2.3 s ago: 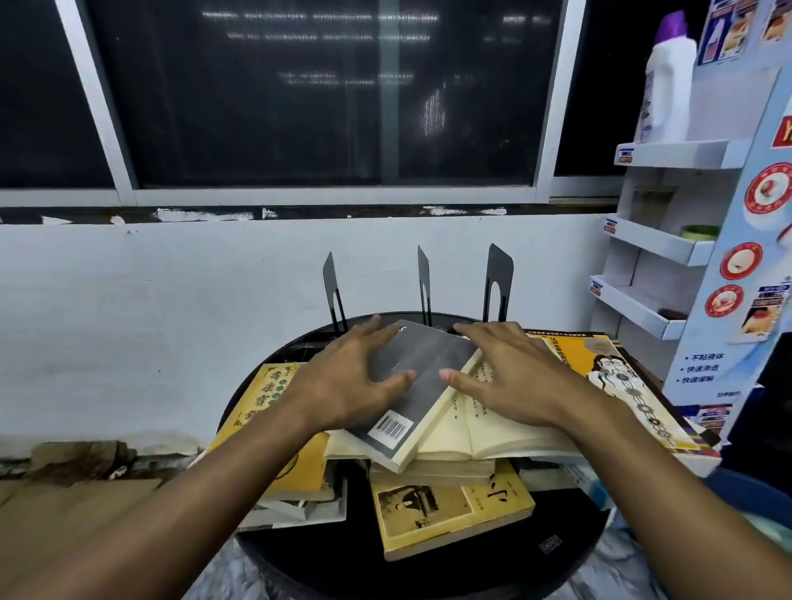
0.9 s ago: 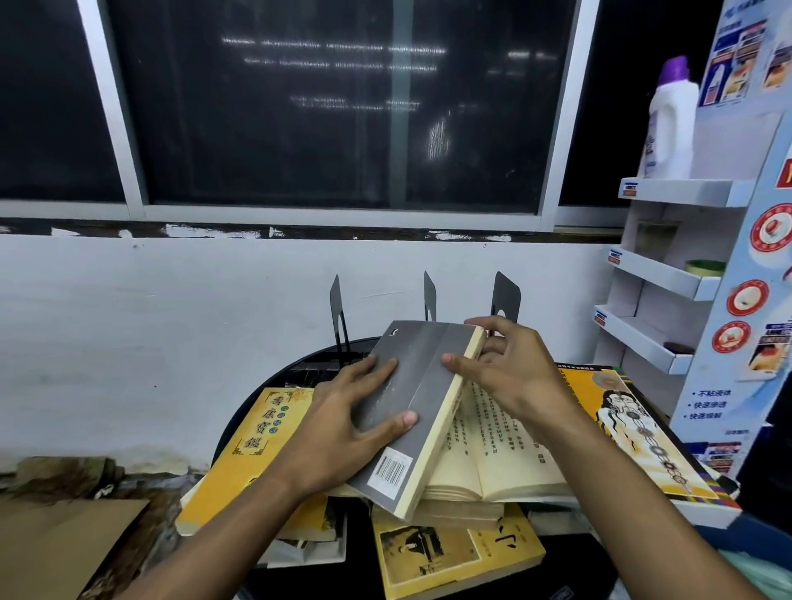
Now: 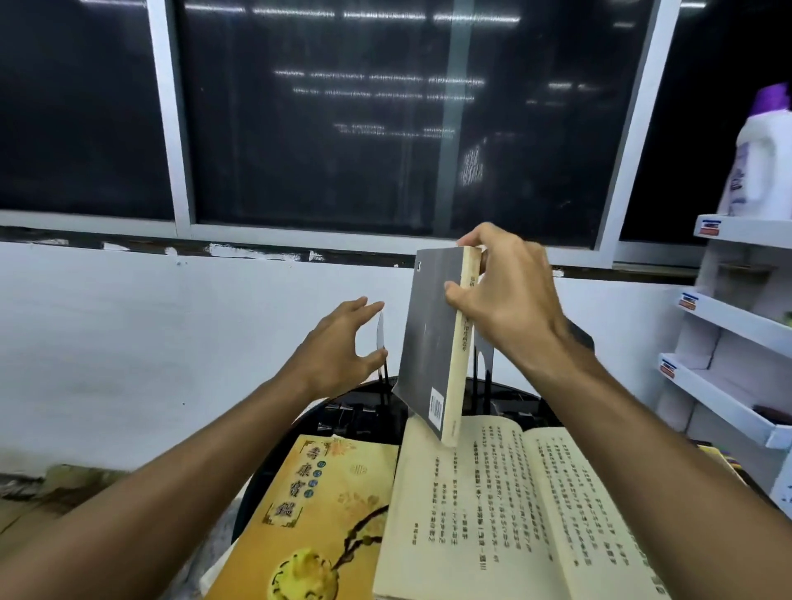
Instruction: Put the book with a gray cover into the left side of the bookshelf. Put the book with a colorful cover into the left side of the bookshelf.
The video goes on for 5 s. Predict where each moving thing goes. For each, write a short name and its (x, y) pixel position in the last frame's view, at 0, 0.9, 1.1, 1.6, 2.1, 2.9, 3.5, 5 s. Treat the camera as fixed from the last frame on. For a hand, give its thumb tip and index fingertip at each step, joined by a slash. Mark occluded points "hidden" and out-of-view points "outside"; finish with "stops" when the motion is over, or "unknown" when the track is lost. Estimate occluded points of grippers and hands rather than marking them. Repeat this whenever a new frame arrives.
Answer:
gray-covered book: (438, 340) (397, 358) (394, 361) (391, 365) (392, 367) (393, 365) (446, 371) (446, 371)
colorful-covered paperback: (520, 513) (520, 513) (520, 513) (520, 513) (520, 513) (520, 513) (520, 513) (591, 496)
left hand: (386, 349)/(380, 296) (376, 358)/(379, 311) (377, 358)/(381, 311) (382, 362)/(388, 310) (391, 372)/(391, 319) (386, 380)/(384, 337) (461, 449)/(436, 406) (593, 345)/(587, 345)
right hand: (447, 283)/(461, 250) (403, 333)/(410, 311) (396, 338)/(405, 316) (387, 333)/(389, 316) (388, 350)/(383, 319) (391, 365)/(396, 324) (554, 475)/(543, 427) (692, 415)/(649, 382)

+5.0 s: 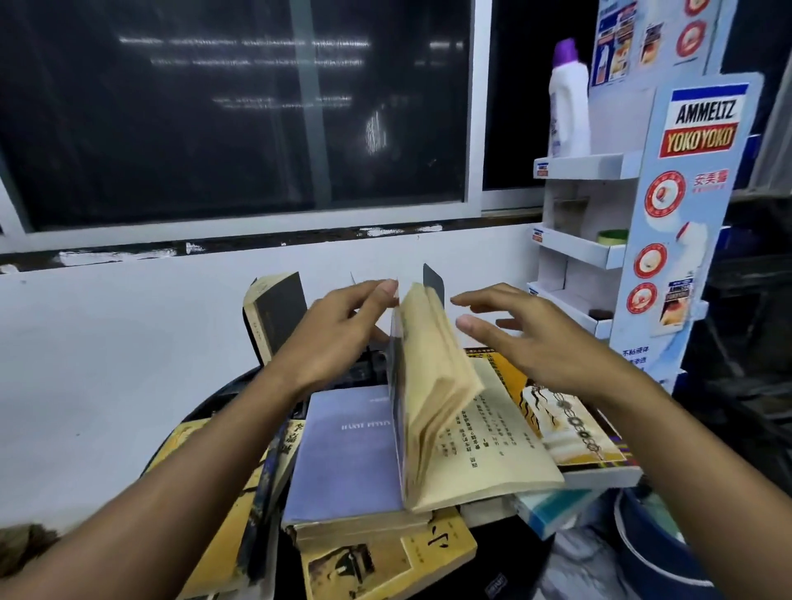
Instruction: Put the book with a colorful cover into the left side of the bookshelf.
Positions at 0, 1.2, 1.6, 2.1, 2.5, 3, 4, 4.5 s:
colorful-covered paperback: (452, 408) (471, 428) (445, 398) (387, 330) (406, 352) (431, 355) (345, 299) (292, 304)
left hand: (390, 281)/(402, 283) (431, 407)/(415, 374) (411, 389)/(395, 335) (353, 341)/(345, 268) (392, 358)/(361, 277) (446, 389)/(429, 315) (321, 328)/(311, 286) (267, 330)/(257, 289)
right hand: (462, 320)/(447, 303) (487, 397)/(481, 365) (476, 372)/(473, 327) (426, 322)/(427, 255) (412, 335)/(415, 271) (424, 313)/(442, 251) (356, 243)/(368, 218) (304, 264)/(304, 243)

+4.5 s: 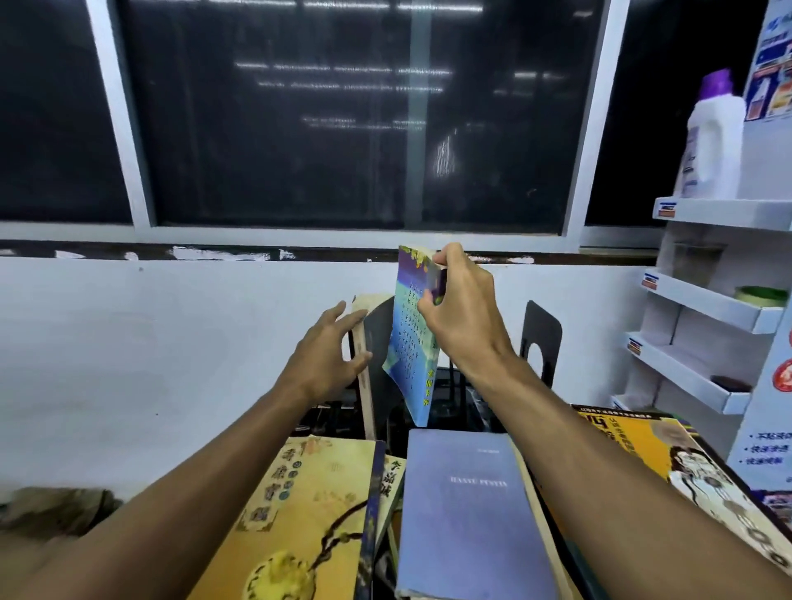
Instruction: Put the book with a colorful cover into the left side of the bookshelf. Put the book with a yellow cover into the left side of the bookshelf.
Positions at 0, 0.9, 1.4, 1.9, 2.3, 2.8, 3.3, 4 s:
gray-covered book: (374, 361) (358, 361) (360, 366) (358, 366) (361, 366) (369, 319) (398, 379) (398, 379)
colorful-covered paperback: (413, 334) (392, 371) (390, 369) (382, 366) (380, 365) (389, 364) (405, 367) (405, 367)
orange-yellow book with black spine: (674, 476) (674, 476) (674, 476) (674, 476) (674, 476) (674, 476) (674, 476) (690, 518)
left hand: (370, 353)/(363, 308) (365, 356)/(370, 311) (366, 356)/(370, 309) (366, 359)/(367, 304) (365, 361)/(363, 304) (388, 360)/(375, 307) (572, 429)/(548, 381) (628, 468)/(585, 415)
right hand: (428, 292)/(433, 270) (388, 336)/(394, 317) (385, 368)/(383, 314) (380, 364)/(372, 315) (378, 363)/(370, 313) (429, 379)/(430, 320) (610, 434)/(599, 392) (696, 482)/(671, 431)

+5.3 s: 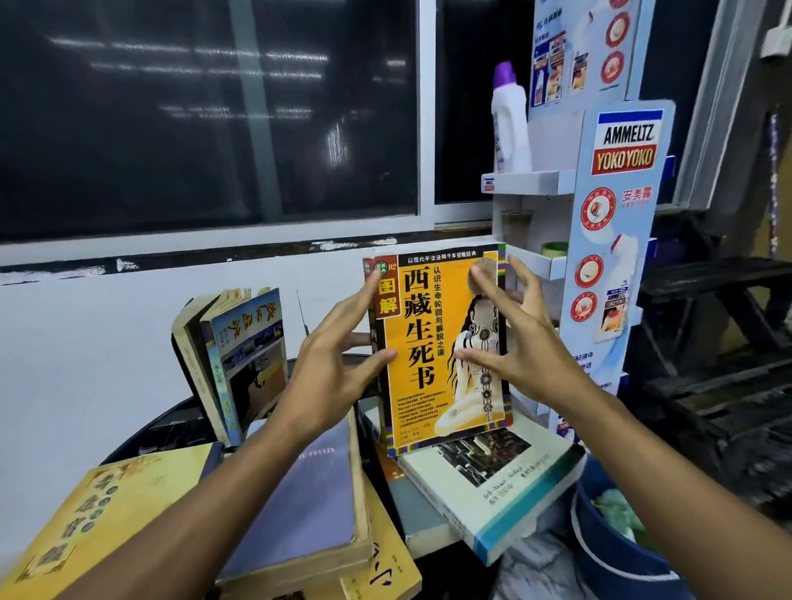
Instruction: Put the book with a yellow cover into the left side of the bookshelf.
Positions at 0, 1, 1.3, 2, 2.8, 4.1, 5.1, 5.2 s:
orange-yellow book with black spine: (439, 349) (507, 365) (486, 356) (276, 327) (209, 327) (193, 362) (164, 364) (164, 365)
left hand: (394, 357)/(372, 270) (546, 428)/(494, 311) (519, 412)/(468, 302) (229, 339)/(223, 287) (204, 354)/(194, 313) (216, 356)/(207, 312) (211, 359)/(200, 309) (210, 360)/(201, 309)
right hand: (461, 357)/(475, 267) (496, 315)/(509, 258) (476, 296)/(491, 241) (280, 253)/(296, 198) (224, 273)/(235, 233) (216, 317)/(229, 289) (218, 347)/(206, 295) (219, 346)/(208, 294)

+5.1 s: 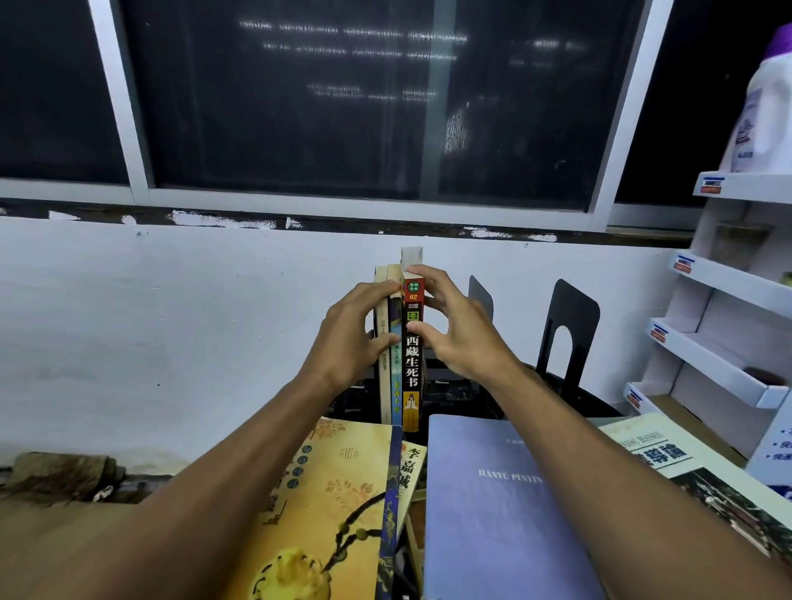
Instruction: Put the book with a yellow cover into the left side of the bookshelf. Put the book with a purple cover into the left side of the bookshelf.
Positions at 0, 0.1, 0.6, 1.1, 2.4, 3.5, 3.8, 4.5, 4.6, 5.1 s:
orange-yellow book with black spine: (412, 344) (413, 345) (433, 342) stops
thick purple book: (501, 510) (501, 510) (501, 510) (501, 510) (513, 492) (521, 464) (535, 495) (639, 506) (643, 504) (659, 508)
left hand: (398, 336)/(399, 282) (398, 337)/(399, 282) (400, 338)/(397, 278) (449, 398)/(440, 341) (492, 491)/(466, 394) (471, 489)/(440, 357) (479, 514)/(461, 369) (656, 574)/(615, 405) (670, 580)/(619, 407) (665, 599)/(619, 419)
right hand: (410, 326)/(411, 268) (410, 325)/(413, 268) (417, 334)/(432, 261) (516, 412)/(516, 365) (541, 487)/(554, 392) (538, 486)/(551, 389) (532, 522)/(585, 367) (685, 492)/(675, 400) (680, 496)/(678, 399) (661, 463)/(670, 373)

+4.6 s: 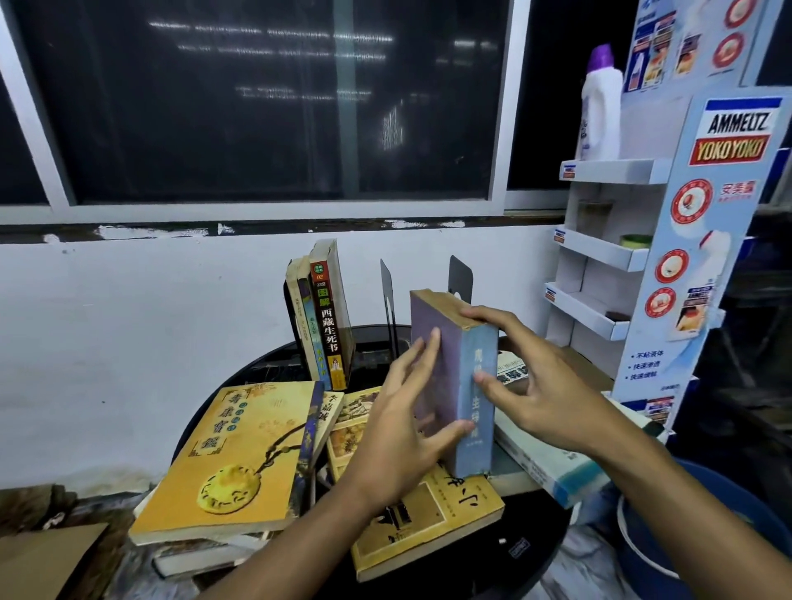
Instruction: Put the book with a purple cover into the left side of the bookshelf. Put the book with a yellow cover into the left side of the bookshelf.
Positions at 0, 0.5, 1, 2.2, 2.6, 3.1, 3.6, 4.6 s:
thick purple book: (453, 381) (465, 383) (422, 324) (345, 302) (343, 311) (339, 314) (333, 313) (333, 313)
left hand: (476, 427)/(438, 325) (475, 440)/(446, 335) (391, 337)/(387, 281) (329, 301)/(325, 252) (331, 304)/(325, 253) (328, 302)/(323, 251) (329, 302)/(323, 252) (266, 392)/(264, 353)
right hand: (473, 372)/(465, 312) (457, 352)/(458, 297) (426, 301)/(430, 255) (347, 293)/(354, 261) (343, 305)/(350, 276) (344, 320)/(340, 281) (352, 317)/(341, 286) (294, 385)/(307, 344)

